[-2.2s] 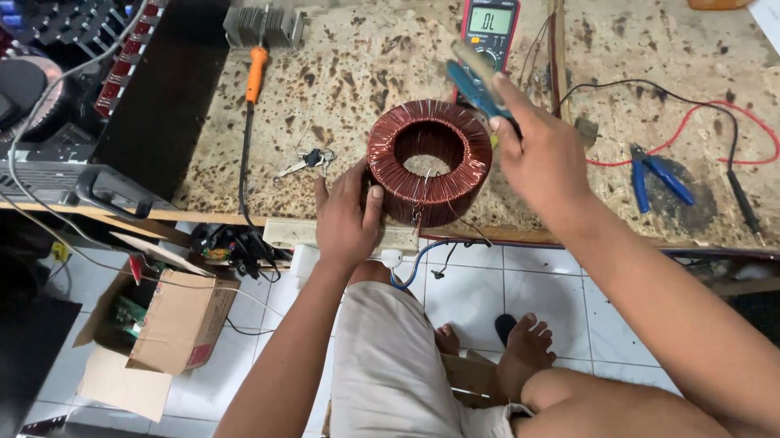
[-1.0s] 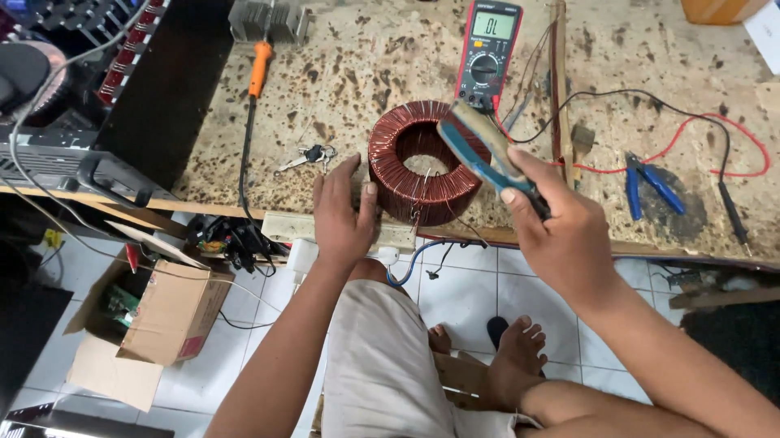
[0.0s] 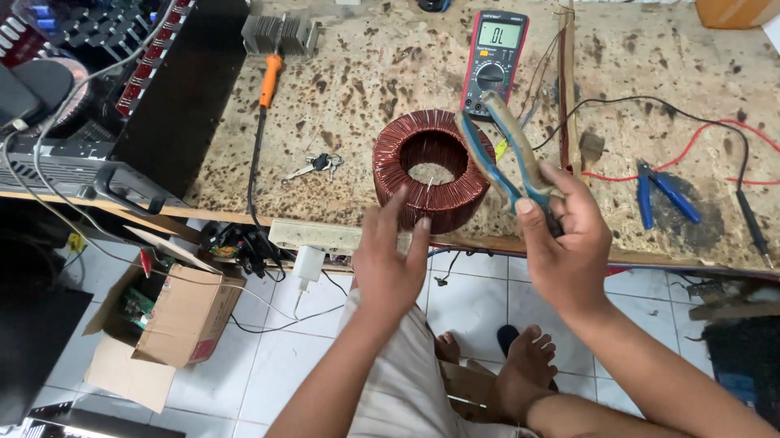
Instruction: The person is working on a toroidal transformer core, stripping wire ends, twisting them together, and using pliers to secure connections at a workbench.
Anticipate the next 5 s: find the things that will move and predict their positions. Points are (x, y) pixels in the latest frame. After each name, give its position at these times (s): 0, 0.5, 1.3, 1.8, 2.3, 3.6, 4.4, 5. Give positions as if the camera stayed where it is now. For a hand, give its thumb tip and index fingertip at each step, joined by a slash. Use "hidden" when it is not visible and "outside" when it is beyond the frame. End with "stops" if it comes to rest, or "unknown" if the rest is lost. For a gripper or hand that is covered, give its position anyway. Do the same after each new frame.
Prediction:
pliers with worn teal handles: (514, 164) (510, 171) (479, 183) (462, 175) (434, 180) (500, 170) (515, 121) (667, 173)
left hand: (424, 223)/(405, 195) (440, 258)/(446, 250) (445, 238)/(468, 247) (444, 241)/(464, 251) (441, 243)/(462, 255) (442, 247)/(460, 256) (442, 251)/(462, 261) (443, 260)/(455, 266)
right hand: (528, 206)/(541, 167) (524, 206)/(534, 169) (493, 205)/(493, 178) (482, 201)/(474, 178) (458, 199)/(449, 174) (511, 194)/(503, 169) (516, 154)/(509, 133) (668, 175)/(672, 179)

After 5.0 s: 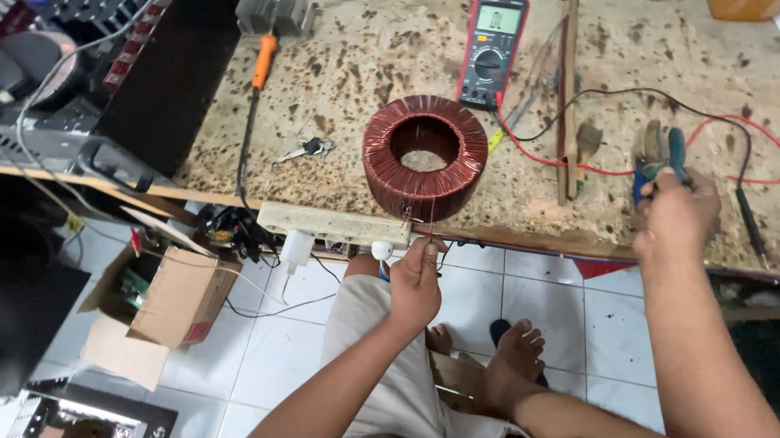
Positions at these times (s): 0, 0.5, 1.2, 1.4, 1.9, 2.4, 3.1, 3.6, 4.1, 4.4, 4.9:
copper-wound toroidal transformer: (424, 156) (424, 156) (424, 156) (424, 154) (429, 158) (437, 151) (440, 155) (442, 154) (444, 157) (433, 161) (429, 158)
pliers with worn teal handles: (663, 164) (648, 168) (648, 168) (648, 168) (648, 168) (648, 168) (648, 168) (651, 171) (694, 174) stops
knife with yellow handle: (502, 130) (502, 130) (502, 130) (502, 130) (502, 130) (502, 130) (502, 130) (502, 130) (502, 130) (511, 138) (523, 172)
left hand: (430, 246)/(442, 252) (415, 260)/(428, 271) (326, 130)/(348, 110) (357, 106)/(387, 102) (349, 112)/(384, 109) (414, 201)/(436, 173) (444, 215)/(447, 209) (445, 217)/(449, 211) (446, 217)/(446, 210) (436, 223)/(437, 214) (435, 220)/(432, 210)
right hand: (665, 167)/(668, 171) (652, 190)/(677, 175) (439, 222)/(487, 186) (434, 215)/(494, 160) (451, 207)/(501, 152) (463, 228)/(460, 218) (618, 176)/(639, 158) (652, 177)/(662, 175) (558, 155)/(543, 136) (503, 179)/(508, 176) (525, 203)/(536, 163)

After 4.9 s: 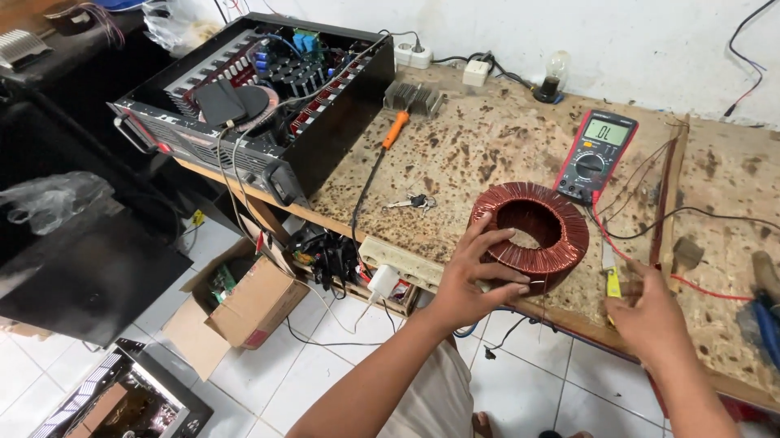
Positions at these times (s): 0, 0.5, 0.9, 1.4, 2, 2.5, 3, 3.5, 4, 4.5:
knife with yellow handle: (612, 273) (610, 329) (597, 339) (581, 318) (600, 330) (582, 332) (534, 306) (584, 309) (554, 316) (560, 318)
left hand: (525, 289)/(525, 279) (532, 284)/(536, 279) (533, 263)/(531, 262) (518, 247)/(532, 230) (522, 301)/(520, 290) (519, 302)/(524, 291) (511, 299)/(521, 295) (533, 299)/(526, 294) (532, 300)/(530, 304) (522, 305)/(528, 301)
right hand: (611, 300)/(628, 266) (611, 366)/(603, 339) (589, 371)/(585, 355) (555, 328)/(569, 332) (583, 328)/(583, 325) (560, 333)/(567, 326) (525, 303)/(537, 288) (587, 310)/(562, 291) (563, 325)/(544, 304) (571, 323)/(554, 300)

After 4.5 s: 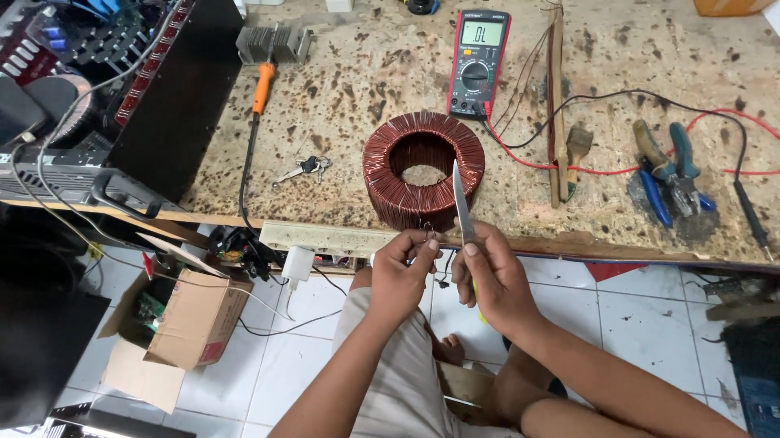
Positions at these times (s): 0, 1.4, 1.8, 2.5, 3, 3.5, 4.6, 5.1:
knife with yellow handle: (469, 243) (460, 225) (493, 235) (510, 236) (506, 236) (518, 232) (516, 188) (474, 217)
left hand: (429, 243)/(435, 237) (426, 227)/(421, 225) (431, 228)/(416, 223) (432, 228)/(392, 208) (433, 228)/(393, 207) (432, 230)/(393, 208) (432, 232)/(389, 213) (434, 231)/(391, 214)
right hand: (472, 249)/(453, 230) (461, 233)/(445, 214) (426, 251)/(445, 227) (425, 263)/(460, 251) (425, 271)/(456, 257) (432, 267)/(467, 247) (435, 255)/(466, 240) (468, 229)/(460, 232)

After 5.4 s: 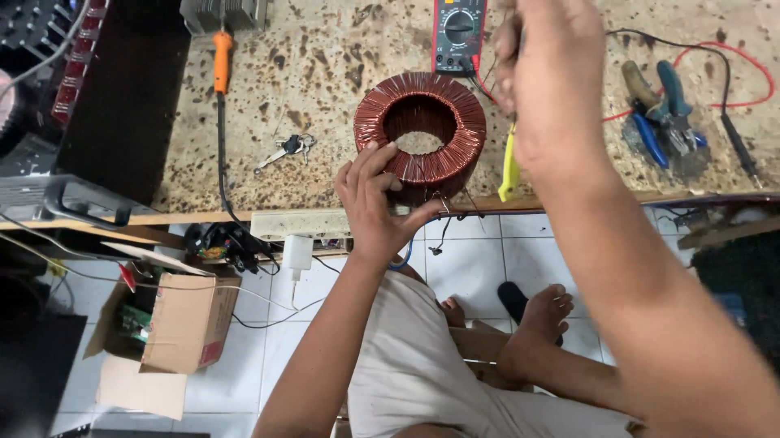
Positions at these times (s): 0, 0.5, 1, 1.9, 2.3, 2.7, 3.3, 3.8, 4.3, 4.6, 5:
knife with yellow handle: (512, 124) (462, 219) (473, 218) (442, 215) (457, 207) (435, 210) (478, 244) (472, 238) (485, 231) (504, 236) (501, 202)
left hand: (446, 202)/(398, 187) (448, 208)/(400, 189) (452, 209)/(407, 190) (437, 209)/(442, 197) (427, 205)/(439, 210) (430, 212)/(441, 201) (420, 208)/(434, 204) (419, 207)/(433, 207) (419, 210)/(431, 198) (419, 214)/(426, 199) (405, 214)/(426, 204)
right hand: (521, 0)/(510, 29) (467, 220)/(448, 210) (469, 224)/(454, 211) (449, 225)/(430, 222) (457, 210)/(443, 218) (440, 217)/(433, 215) (446, 211)/(438, 194) (446, 217)/(437, 200) (462, 208)/(449, 194) (464, 221)/(437, 208) (496, 206)/(485, 188)

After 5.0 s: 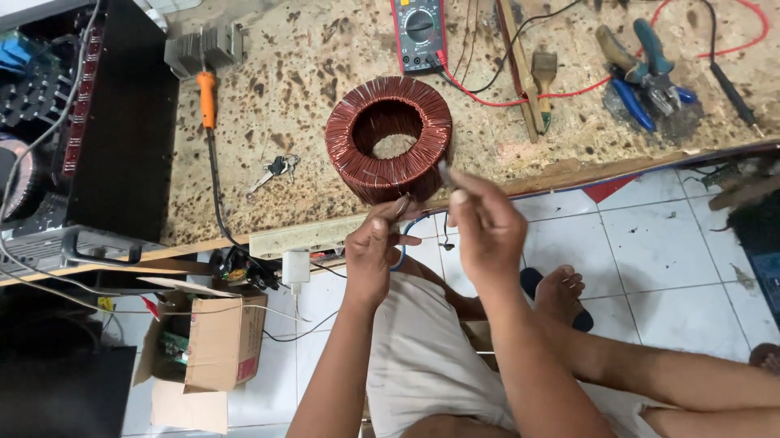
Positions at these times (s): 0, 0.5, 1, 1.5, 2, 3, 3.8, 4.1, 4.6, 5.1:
knife with yellow handle: (463, 195) (348, 112) (449, 178) (465, 192) (440, 214) (462, 187) (481, 170) (478, 152) (462, 129) (455, 135)
left hand: (382, 218)/(404, 205) (366, 209)/(373, 205) (390, 211)/(404, 211) (405, 201)/(427, 190) (417, 195)/(430, 201) (413, 196)/(430, 195) (419, 202)/(435, 203) (428, 208)/(434, 195) (437, 207)/(432, 197) (432, 205)/(434, 203)
right hand: (459, 199)/(446, 183) (326, 127)/(346, 136) (400, 199)/(416, 200) (457, 203)/(447, 169) (420, 215)/(400, 192) (453, 183)/(444, 160) (442, 175)/(426, 178) (421, 189)/(409, 196) (432, 173)/(407, 196) (422, 180)/(405, 210)

